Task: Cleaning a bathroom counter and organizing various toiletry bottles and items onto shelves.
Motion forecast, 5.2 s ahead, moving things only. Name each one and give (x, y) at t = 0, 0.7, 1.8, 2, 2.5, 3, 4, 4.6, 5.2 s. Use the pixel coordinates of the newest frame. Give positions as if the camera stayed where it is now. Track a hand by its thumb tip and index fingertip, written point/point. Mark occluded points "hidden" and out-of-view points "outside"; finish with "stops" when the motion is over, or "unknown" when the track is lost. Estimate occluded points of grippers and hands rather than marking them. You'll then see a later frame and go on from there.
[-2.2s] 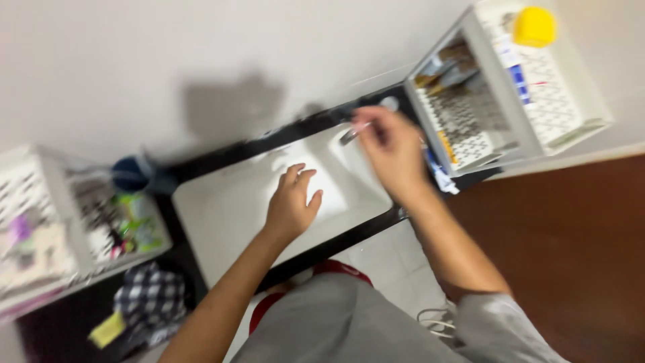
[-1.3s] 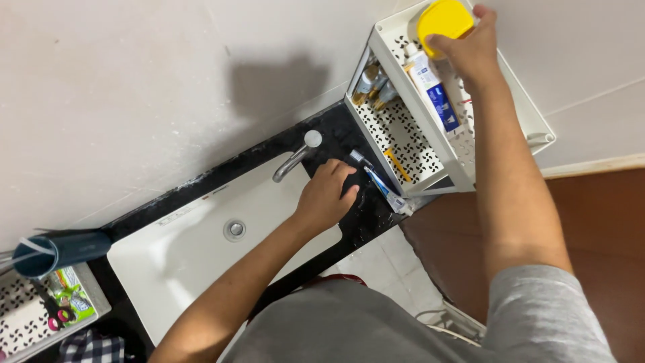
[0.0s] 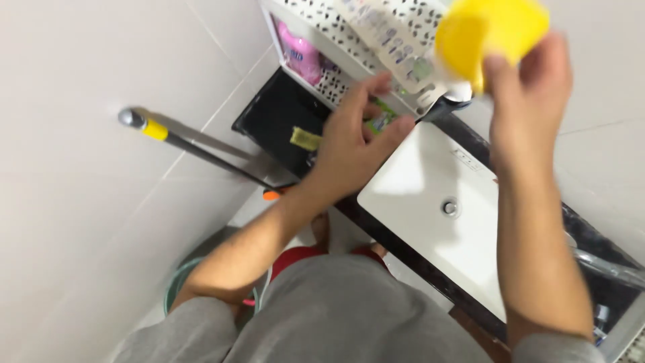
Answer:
yellow plastic container: (489, 35) (396, 26) stops
white and navy toothpaste tube: hidden hidden outside outside (623, 329) (629, 323) (614, 317) (602, 321) (601, 314)
small red and white tube: outside outside outside outside outside outside outside outside (623, 273)
left hand: (410, 127)/(391, 81) (488, 132)/(496, 100) outside/(640, 352) outside/(643, 348) outside outside outside/(641, 330) (641, 326)/(630, 333) (643, 319)/(634, 328)
right hand: (485, 67)/(496, 45) (498, 50)/(514, 53) outside outside outside outside outside outside outside

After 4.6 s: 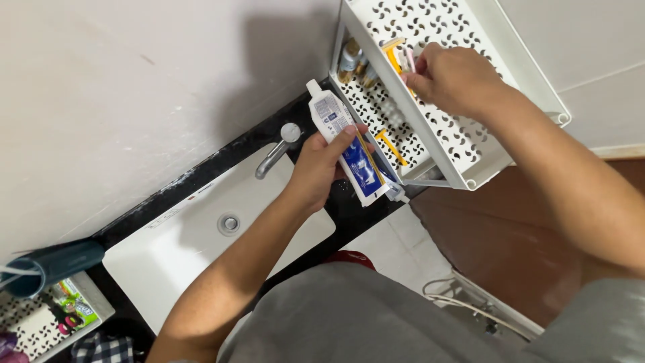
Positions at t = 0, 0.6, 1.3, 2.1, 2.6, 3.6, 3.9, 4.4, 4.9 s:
white and navy toothpaste tube: (348, 144) (335, 146) (94, 293) outside outside hidden hidden hidden hidden
orange disposable razor: (396, 58) outside outside outside outside hidden hidden hidden hidden
small red and white tube: (411, 61) (290, 119) (78, 223) outside hidden hidden hidden hidden hidden
yellow-orange disposable razor: (391, 147) (391, 147) (391, 147) (391, 147) (391, 147) (391, 147) (391, 147) (423, 132) (404, 175)
light blue and white toothpaste tube: (395, 191) (395, 191) (395, 191) (395, 191) (395, 191) (395, 191) (395, 191) (395, 191) (404, 165)
toothbrush with clear head cap: hidden hidden hidden hidden hidden (388, 168) (388, 168) (388, 168) (388, 151)
left hand: (350, 127)/(365, 130) (338, 126)/(357, 127) (119, 278)/(106, 256) outside outside (371, 230)/(372, 217) (382, 224)/(380, 213) (379, 211)/(378, 205) (382, 216)/(380, 213)
right hand: (408, 76)/(424, 75) (458, 17)/(476, 14) (91, 242)/(114, 245) outside outside (421, 177)/(425, 170) (454, 151)/(456, 138) (430, 131)/(436, 127) (402, 171)/(421, 154)

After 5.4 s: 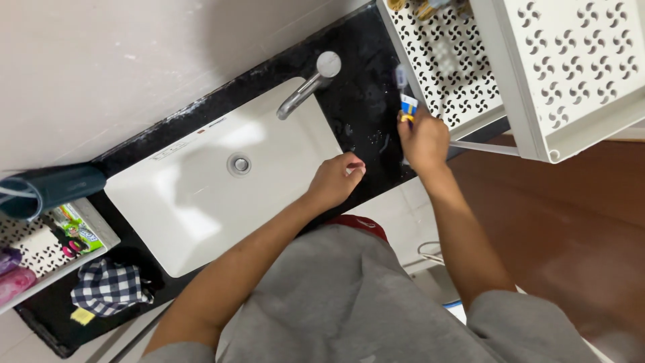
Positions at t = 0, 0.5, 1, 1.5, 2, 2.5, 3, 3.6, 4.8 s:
yellow-orange disposable razor: (406, 118) (332, 147) outside outside outside hidden hidden hidden hidden
light blue and white toothpaste tube: (408, 107) (273, 171) outside outside outside hidden hidden hidden hidden
toothbrush with clear head cap: (402, 81) (232, 137) outside outside hidden hidden hidden hidden hidden
glass bottle with wooden cap: hidden hidden hidden hidden hidden hidden (486, 33) (481, 31) (34, 249)
left hand: (363, 169)/(361, 165) (317, 187)/(308, 163) (18, 299)/(31, 275) outside outside (102, 278)/(89, 275) (349, 200)/(344, 189) (324, 190)/(321, 183) (151, 265)/(144, 257)
right hand: (399, 118)/(412, 120) (329, 135)/(332, 137) outside outside outside (142, 191)/(123, 173) (449, 45)/(486, 28) (465, 43)/(502, 19) (37, 263)/(8, 245)

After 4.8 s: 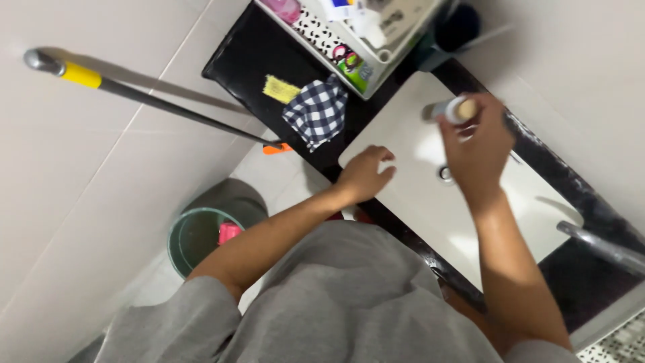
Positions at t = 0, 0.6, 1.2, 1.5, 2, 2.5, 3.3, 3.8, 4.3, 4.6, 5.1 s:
checkered cloth: (316, 112) (272, 25) (249, 69) stops
yellow sponge: (281, 89) (232, 28) (217, 66) stops
glass bottle with wooden cap: (453, 110) (343, 92) (295, 94) stops
glass bottle with wooden cap: hidden hidden hidden hidden outside outside (477, 240) (320, 101) (305, 118) stops
left hand: (392, 169)/(389, 157) (295, 70)/(281, 30) (334, 112)/(329, 90) (408, 162)/(410, 148) outside outside (469, 260)/(485, 234) (310, 127)/(294, 96) (317, 146)/(316, 124) (430, 239)/(434, 218) outside
right hand: (437, 114)/(464, 97) (330, 101)/(340, 74) (328, 85)/(346, 46) (406, 152)/(418, 134) outside outside (480, 253)/(503, 249) (295, 111)/(301, 94) (321, 131)/(329, 103) (478, 243)/(483, 234) outside

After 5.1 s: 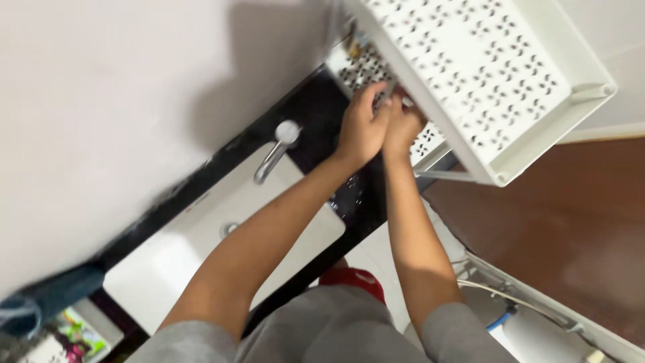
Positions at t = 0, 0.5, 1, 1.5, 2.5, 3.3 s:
glass bottle with wooden cap: (367, 40) (372, 78) (377, 113) (89, 329) outside outside
left hand: (385, 100)/(381, 85) (380, 93)/(375, 80) (376, 136)/(361, 103) (128, 345)/(77, 318) outside (344, 240)/(330, 214)
right hand: (403, 89)/(417, 79) (387, 86)/(390, 79) (373, 119)/(385, 96) (116, 320)/(98, 300) outside (367, 177)/(389, 156)

